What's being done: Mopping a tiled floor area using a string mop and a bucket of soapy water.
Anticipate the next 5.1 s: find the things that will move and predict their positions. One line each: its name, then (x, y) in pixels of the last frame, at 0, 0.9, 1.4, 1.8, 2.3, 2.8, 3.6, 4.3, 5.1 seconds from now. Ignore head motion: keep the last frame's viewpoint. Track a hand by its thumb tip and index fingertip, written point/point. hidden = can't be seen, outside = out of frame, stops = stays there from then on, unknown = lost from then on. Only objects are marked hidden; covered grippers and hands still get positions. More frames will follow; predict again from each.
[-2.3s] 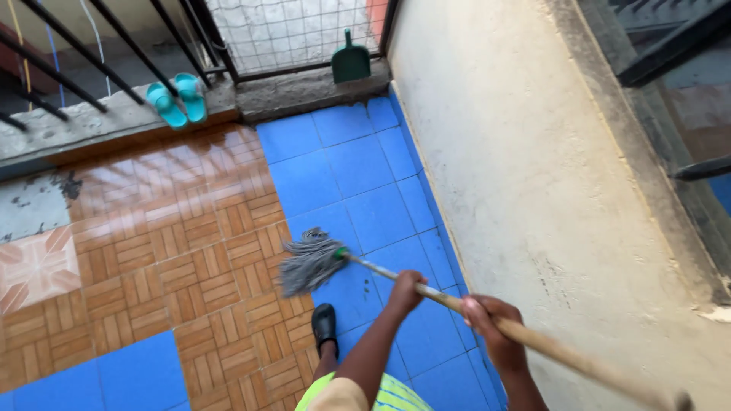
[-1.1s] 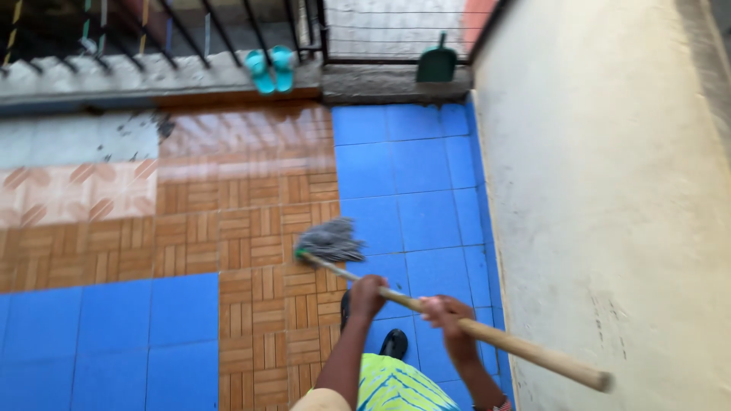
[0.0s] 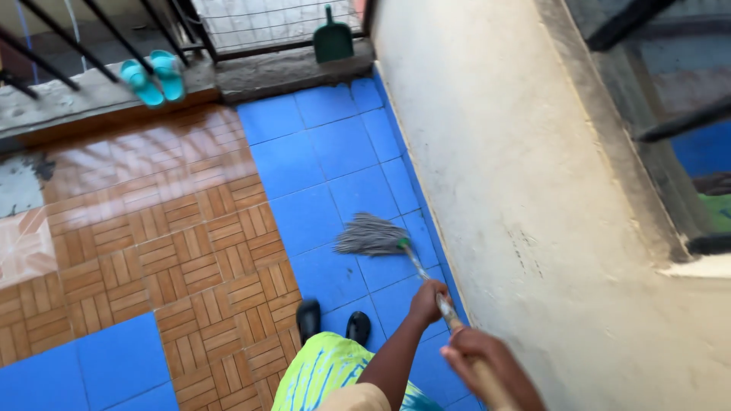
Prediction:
string mop with wooden handle: (421, 273) (256, 329) (146, 390) (216, 351) (312, 348) (191, 381) (325, 366) (345, 394) outside
left hand: (449, 300)/(444, 298) (315, 309)/(311, 321) (209, 358)/(206, 369) (283, 319)/(280, 325) (376, 327)/(376, 325) (255, 359)/(251, 360) (380, 345)/(375, 345) (406, 365)/(397, 372) outside
right hand: (447, 350)/(454, 352) (318, 321)/(320, 343) (191, 376)/(204, 386) (267, 350)/(280, 368) (383, 346)/(394, 378) (279, 378)/(279, 399) outside outside outside

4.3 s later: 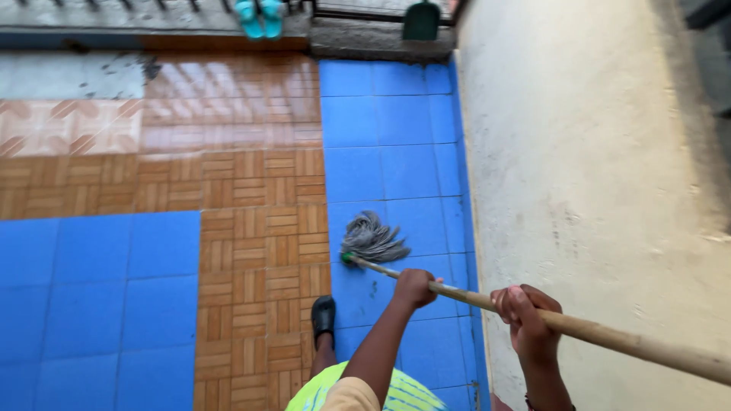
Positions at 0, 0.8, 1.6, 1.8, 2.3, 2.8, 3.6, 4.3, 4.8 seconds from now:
string mop with wooden handle: (392, 273) (243, 334) (470, 289) (470, 305) (330, 329) (301, 376) (497, 349) (290, 395) (339, 410)
left hand: (443, 281)/(431, 288) (288, 311)/(289, 319) (497, 301)/(490, 304) (503, 323)/(504, 316) (374, 328)/(371, 328) (348, 358)/(344, 360) (533, 386)/(515, 379) (331, 388)/(329, 387) (378, 396)/(372, 399)
right hand: (514, 287)/(518, 314) (301, 332)/(310, 344) (540, 346)/(554, 370) (573, 343)/(572, 365) (445, 344)/(435, 350) (388, 372)/(385, 390) outside (388, 406)/outside outside

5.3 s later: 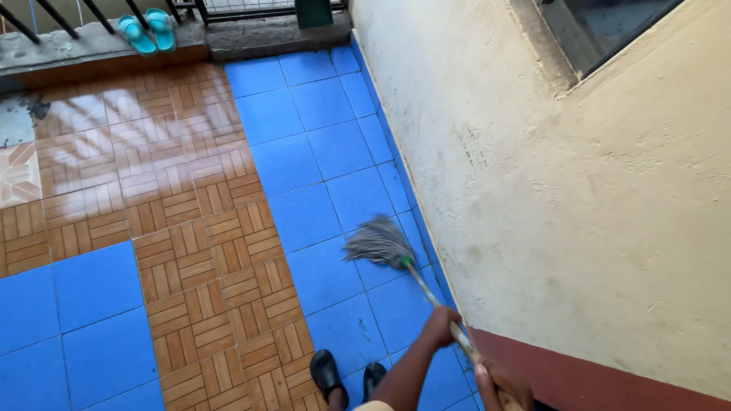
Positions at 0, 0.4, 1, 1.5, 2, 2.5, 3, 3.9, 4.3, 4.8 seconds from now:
string mop with wooden handle: (433, 300) (394, 309) (172, 366) outside (370, 331) (374, 393) outside (416, 386) (431, 408) outside
left hand: (456, 331)/(453, 330) (433, 347)/(432, 343) (249, 345)/(247, 348) (284, 368)/(280, 373) (417, 323)/(414, 324) (441, 387)/(423, 395) outside (451, 400)/(445, 393) outside outside
right hand: (483, 398)/(480, 401) (472, 362)/(468, 374) (244, 347)/(251, 373) (289, 344)/(297, 364) (458, 351)/(460, 371) outside outside outside outside outside

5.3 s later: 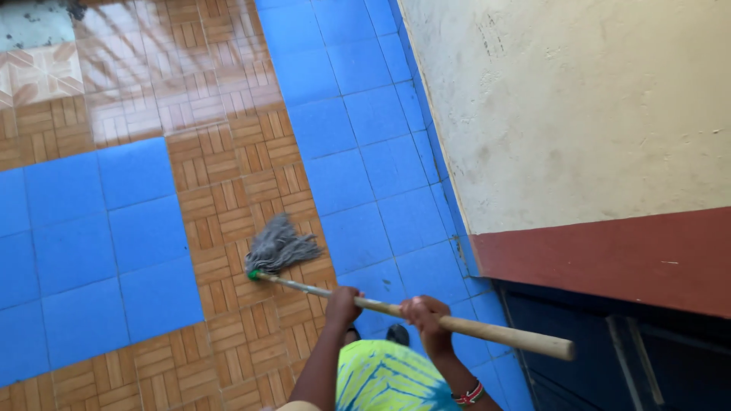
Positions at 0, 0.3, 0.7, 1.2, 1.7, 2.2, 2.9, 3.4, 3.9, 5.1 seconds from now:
string mop with wooden handle: (324, 292) (382, 299) (499, 281) (518, 312) (407, 312) (318, 365) (450, 312) (483, 338) (342, 368) (422, 360)
left hand: (365, 291)/(359, 298) (419, 302)/(413, 307) (513, 306)/(504, 306) (549, 344)/(534, 346) (453, 313)/(443, 322) (354, 345)/(354, 357) (490, 303)/(478, 312) (535, 339)/(522, 347) (393, 349)/(386, 358) (459, 367)/(451, 368)
right hand: (419, 296)/(421, 319) (488, 323)/(484, 343) (582, 359)/(579, 371) (592, 371)/(586, 384) (525, 353)/(524, 374) (409, 371)/(399, 379) (561, 352)/(554, 360) (614, 361)/(616, 391) (463, 374)/(469, 402) outside

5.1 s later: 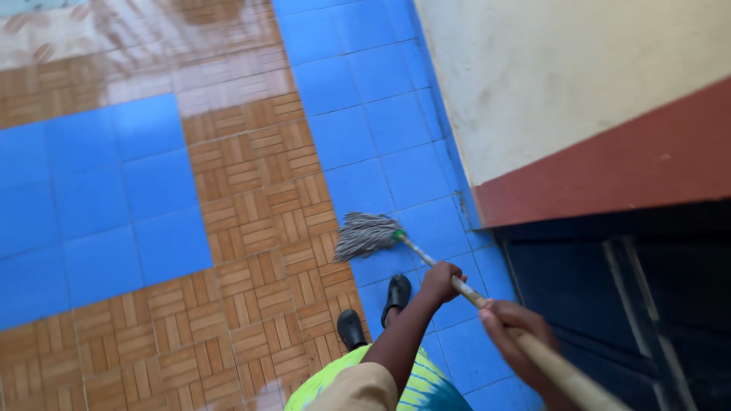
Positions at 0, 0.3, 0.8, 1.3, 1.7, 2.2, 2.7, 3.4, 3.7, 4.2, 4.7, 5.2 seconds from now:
string mop with wooden handle: (429, 260) (439, 271) (392, 281) (346, 323) (421, 297) (478, 278) (410, 322) (417, 353) (498, 298) (586, 327) (474, 357) outside
left hand: (465, 279)/(457, 282) (469, 295)/(458, 299) (433, 288)/(426, 296) (377, 307)/(374, 313) (443, 283)/(437, 294) (505, 290)/(484, 294) (440, 324)/(437, 321) (446, 351)/(443, 348) (520, 302)/(512, 302) (602, 353)/(599, 348) (502, 364)/(498, 361) (394, 401)/(390, 399)
right hand: (485, 316)/(483, 318) (464, 325)/(468, 327) (507, 300)/(503, 325) (436, 298)/(440, 323) (518, 333)/(528, 354) (542, 348)/(542, 361) (534, 344)/(533, 369) (513, 335)/(522, 353) (597, 345)/(595, 358) outside (622, 402)/outside outside

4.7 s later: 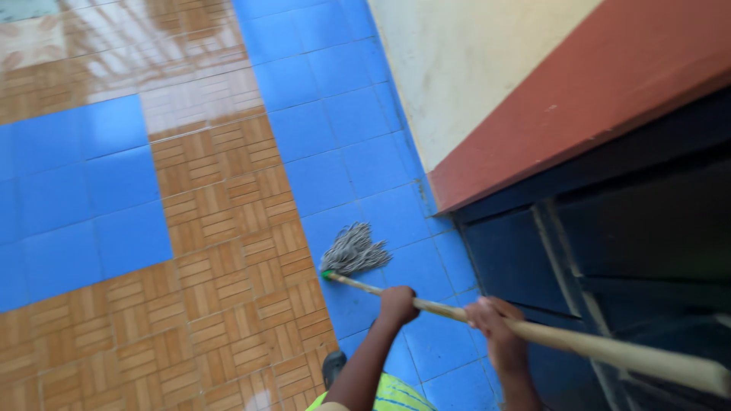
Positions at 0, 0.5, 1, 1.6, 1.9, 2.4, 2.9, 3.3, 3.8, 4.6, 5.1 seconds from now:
string mop with wooden handle: (376, 291) (260, 363) (380, 329) (461, 338) (404, 335) (337, 353) (329, 386) (465, 376) (584, 393) outside outside
left hand: (416, 306)/(413, 305) (314, 350)/(311, 349) (420, 347)/(420, 344) (498, 377)/(488, 372) (456, 361)/(440, 362) (396, 350)/(382, 356) (371, 366)/(366, 365) (491, 379)/(485, 377) outside outside outside
right hand: (483, 301)/(484, 322) (331, 334)/(340, 358) (483, 372)/(478, 393) outside (501, 396)/outside (440, 356)/(435, 390) (421, 343)/(428, 372) outside outside outside outside

